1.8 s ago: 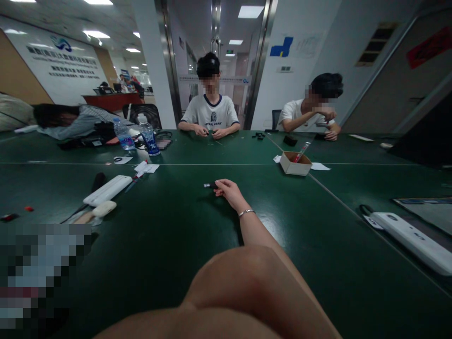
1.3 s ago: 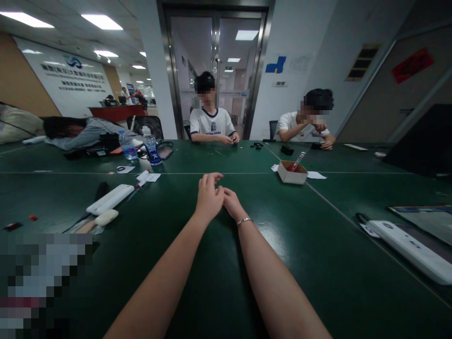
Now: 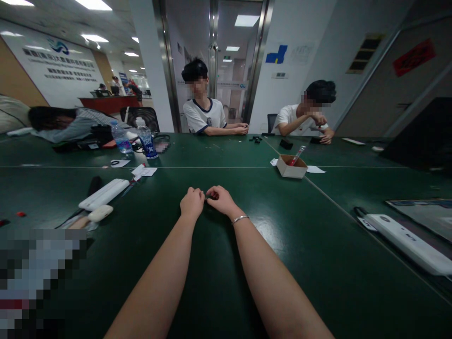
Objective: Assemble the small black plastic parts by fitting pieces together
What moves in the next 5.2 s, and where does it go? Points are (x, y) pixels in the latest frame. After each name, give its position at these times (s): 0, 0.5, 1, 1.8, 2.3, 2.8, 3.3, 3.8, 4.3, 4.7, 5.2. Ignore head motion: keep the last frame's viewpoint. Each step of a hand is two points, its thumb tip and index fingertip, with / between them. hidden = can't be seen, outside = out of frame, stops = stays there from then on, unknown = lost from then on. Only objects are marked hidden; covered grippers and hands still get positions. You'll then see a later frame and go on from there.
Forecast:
left hand: (203, 192)/(203, 196) (215, 203)/(214, 200) (210, 193)/(210, 192) (205, 184)/(204, 199) (205, 184)/(204, 200) (206, 186)/(206, 194) (208, 190)/(207, 186) stops
right hand: (208, 200)/(207, 196) (213, 190)/(211, 190) (213, 184)/(213, 188) (212, 191)/(213, 185) (213, 192)/(214, 185) (213, 187)/(214, 185) (216, 183)/(215, 185) (214, 185)/(214, 186) stops

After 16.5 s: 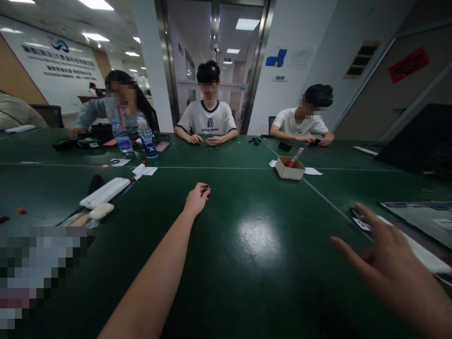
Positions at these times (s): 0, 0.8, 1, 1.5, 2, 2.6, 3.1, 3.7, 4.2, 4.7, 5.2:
small black plastic part with silver tip: (206, 189) (212, 187) stops
left hand: (210, 192)/(210, 187) (214, 185)/(213, 184) (213, 186)/(211, 184) (213, 188)/(212, 185) (213, 186)/(211, 187) (211, 183)/(209, 190) (210, 183)/(209, 191) stops

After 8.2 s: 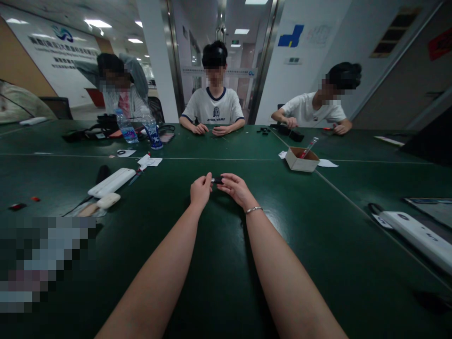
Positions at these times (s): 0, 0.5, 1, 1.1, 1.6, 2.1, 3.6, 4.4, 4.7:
left hand: (211, 173)/(212, 186) (209, 172)/(211, 186) (211, 174)/(212, 185) (211, 174)/(212, 184) (213, 177)/(215, 176) stops

